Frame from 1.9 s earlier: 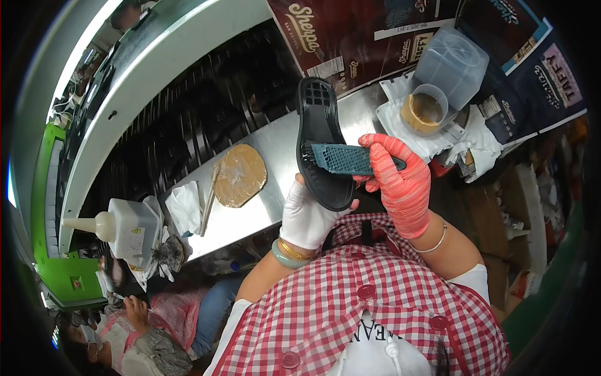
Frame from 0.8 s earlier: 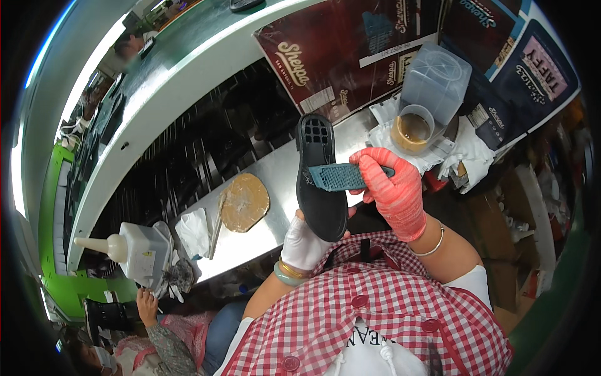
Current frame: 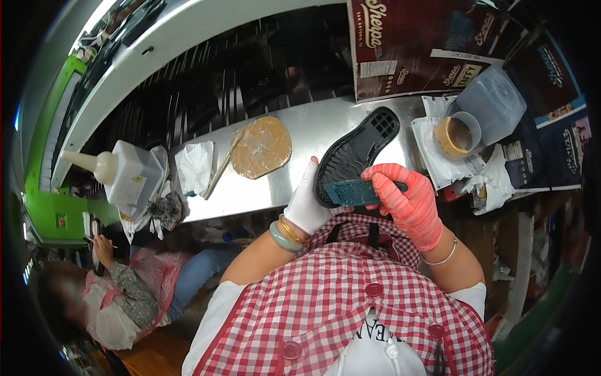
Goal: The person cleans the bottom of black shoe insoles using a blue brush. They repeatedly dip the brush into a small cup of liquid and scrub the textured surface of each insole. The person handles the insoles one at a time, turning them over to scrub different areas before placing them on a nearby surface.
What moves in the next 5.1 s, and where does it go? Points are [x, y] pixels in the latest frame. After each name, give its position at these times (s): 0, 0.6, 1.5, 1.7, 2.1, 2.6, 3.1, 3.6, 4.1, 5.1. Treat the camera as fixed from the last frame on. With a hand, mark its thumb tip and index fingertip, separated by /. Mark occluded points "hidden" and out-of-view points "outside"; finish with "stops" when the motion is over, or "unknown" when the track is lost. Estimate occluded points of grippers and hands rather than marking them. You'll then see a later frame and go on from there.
blue brush: [359, 192] [310, 174] [341, 157] [353, 162] [376, 138] [374, 150] [470, 141] [473, 142] [474, 140] [403, 156]
black shoe sole: [357, 155] [317, 178] [316, 167] [316, 167] [325, 147] [332, 128] outside outside outside hidden
black shoe sole: hidden hidden hidden hidden hidden hidden outside [151, 13] [192, 93] [361, 149]
left hand: [310, 158]/[347, 162] [295, 152]/[314, 174] [294, 132]/[299, 164] [294, 131]/[299, 162] [286, 133]/[317, 148] [292, 133]/[327, 135] outside/[351, 12] [145, 23]/[127, 29] [259, 119]/[221, 66] [305, 148]/[350, 151]
right hand: [377, 180]/[367, 179] [317, 160]/[313, 164] [351, 147]/[346, 151] [367, 152]/[362, 156] [399, 132]/[392, 126] [387, 164]/[388, 147] [495, 172]/[491, 149] [498, 157]/[490, 144] [485, 137]/[480, 136] [431, 145]/[417, 141]

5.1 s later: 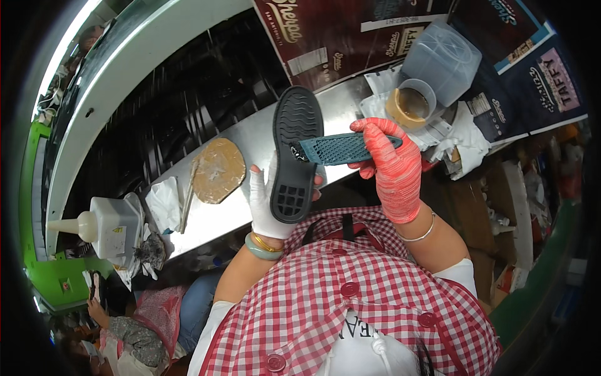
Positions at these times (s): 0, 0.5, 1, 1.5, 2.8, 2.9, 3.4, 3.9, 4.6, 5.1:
blue brush: [344, 148] [325, 172] [317, 196] [316, 194] [424, 107] [429, 104] [425, 109] [347, 156] [338, 139] [348, 128]
black shoe sole: [296, 153] [291, 149] [292, 149] [311, 182] [269, 121] [264, 121] [304, 150] [298, 142] [304, 147] [313, 150]
left hand: [247, 165]/[294, 155] [241, 167]/[285, 143] [247, 160]/[293, 139] [271, 152]/[326, 157] [244, 150]/[264, 131] [237, 151]/[257, 130] [271, 165]/[301, 157] [268, 167]/[299, 151] [276, 189]/[308, 156] [278, 194]/[313, 162]
right hand: [371, 128]/[356, 127] [345, 155]/[334, 154] [336, 184]/[326, 178] [326, 168]/[321, 173] [444, 100]/[431, 101] [449, 96]/[438, 97] [441, 96]/[432, 98] [378, 138]/[359, 136] [366, 131]/[353, 123] [377, 113]/[360, 111]

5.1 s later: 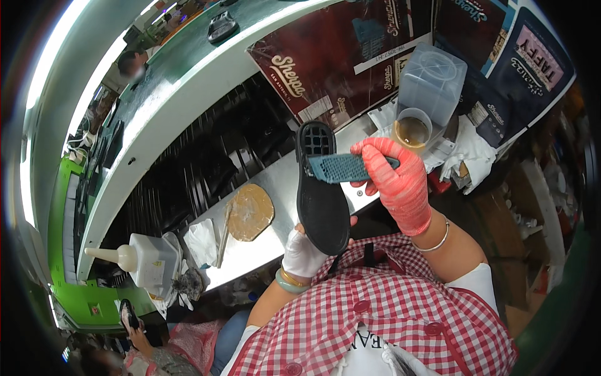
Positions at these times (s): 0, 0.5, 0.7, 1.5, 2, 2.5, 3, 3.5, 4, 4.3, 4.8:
blue brush: [346, 167] [338, 206] [334, 221] [277, 232] [289, 221] [328, 215] [283, 222] [310, 188] [321, 177] [346, 182] [389, 166]
black shoe sole: [320, 189] [322, 185] [324, 186] [307, 229] [308, 226] [305, 225] [320, 223] [307, 212] [167, 73] stops
black shoe sole: hidden hidden hidden hidden hidden hidden hidden [129, 125] [129, 125] [129, 125] [109, 143]
left hand: [298, 227]/[327, 198] [291, 214]/[320, 196] [287, 210]/[316, 197] [271, 214]/[292, 223] [269, 207]/[285, 220] [265, 201]/[280, 219] [281, 206]/[301, 219] [254, 221]/[282, 216] [143, 103]/[167, 90] [126, 122]/[116, 117] [96, 139]/[99, 136]
right hand: [366, 151]/[354, 151] [355, 188]/[344, 191] [350, 204]/[340, 207] [277, 219]/[280, 221] [290, 207]/[293, 210] [335, 202]/[334, 205] [311, 235]/[300, 223] [345, 214]/[338, 193] [337, 193]/[335, 175] [355, 206]/[354, 191] [402, 171]/[398, 160]

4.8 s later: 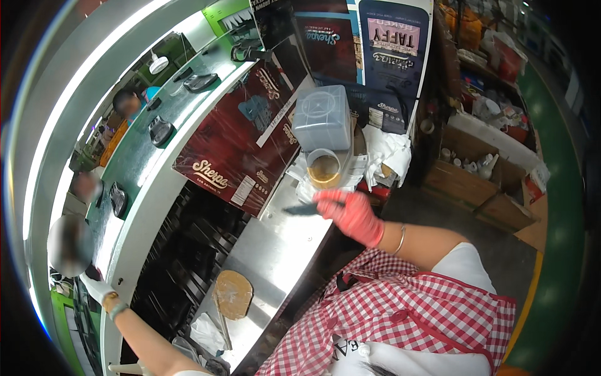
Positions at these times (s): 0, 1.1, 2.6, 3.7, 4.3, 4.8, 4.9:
blue brush: [308, 209] [330, 171] [292, 275] [287, 273] [315, 178] [330, 167] [333, 165]
black shoe sole: [92, 273] [281, 257] [291, 251] [316, 275] [247, 248] [289, 267] [287, 261]
left hand: [81, 271]/[81, 268] [267, 271]/[272, 254] [251, 269]/[279, 245] [262, 260]/[309, 264] [242, 270]/[248, 250] [274, 285]/[290, 271] [272, 279]/[288, 263]
right hand: [319, 207]/[314, 200] [334, 151]/[333, 158] [293, 261]/[291, 263] [279, 259]/[285, 263] [322, 158]/[320, 163] [330, 152]/[330, 154] [336, 148]/[335, 152]

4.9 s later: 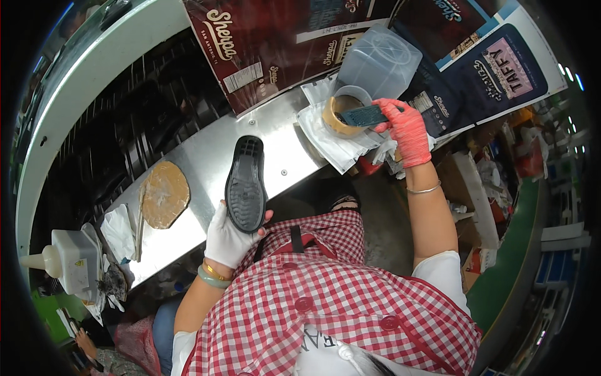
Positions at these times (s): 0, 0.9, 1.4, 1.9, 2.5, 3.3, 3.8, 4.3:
blue brush: [366, 116] [277, 168] [287, 128] [271, 184] [274, 174] [247, 212] [200, 203] [211, 183]
black shoe sole: [246, 183] [248, 159] [255, 167] [244, 161] [246, 160] [242, 176] [214, 204] [218, 193]
left hand: [221, 198]/[248, 189] [223, 195]/[260, 169] [231, 210]/[267, 180] [217, 194]/[252, 173] [212, 189]/[255, 171] [199, 189]/[235, 180] [190, 187]/[213, 196] [189, 171]/[205, 196]
right hand: [384, 102]/[376, 104] [299, 157]/[288, 150] [311, 116]/[298, 115] [290, 173]/[280, 171] [296, 159]/[284, 160] [260, 197]/[251, 195] [200, 186]/[203, 190] [212, 165]/[215, 172]

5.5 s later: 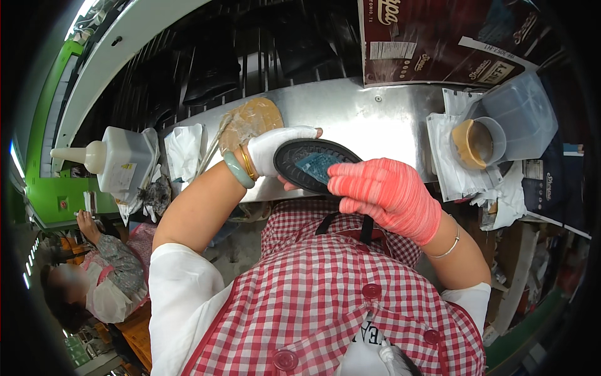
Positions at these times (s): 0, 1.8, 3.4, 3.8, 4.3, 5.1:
blue brush: [321, 168] [424, 165] [513, 167] [500, 149] [500, 140] [499, 150]
black shoe sole: [327, 170] [225, 212] outside stops
black shoe sole: hidden hidden [112, 13] [254, 57] [345, 158] [364, 149]
left hand: [315, 131]/[316, 163] [205, 209]/[174, 114] [108, 11]/[108, 18] [211, 167]/[184, 162] [295, 173]/[314, 166] [338, 163]/[359, 146]
right hand: [348, 209]/[340, 187] [462, 175]/[452, 161] [530, 175]/[524, 165] [511, 146]/[507, 142] [513, 137]/[506, 135] [513, 147]/[507, 143]

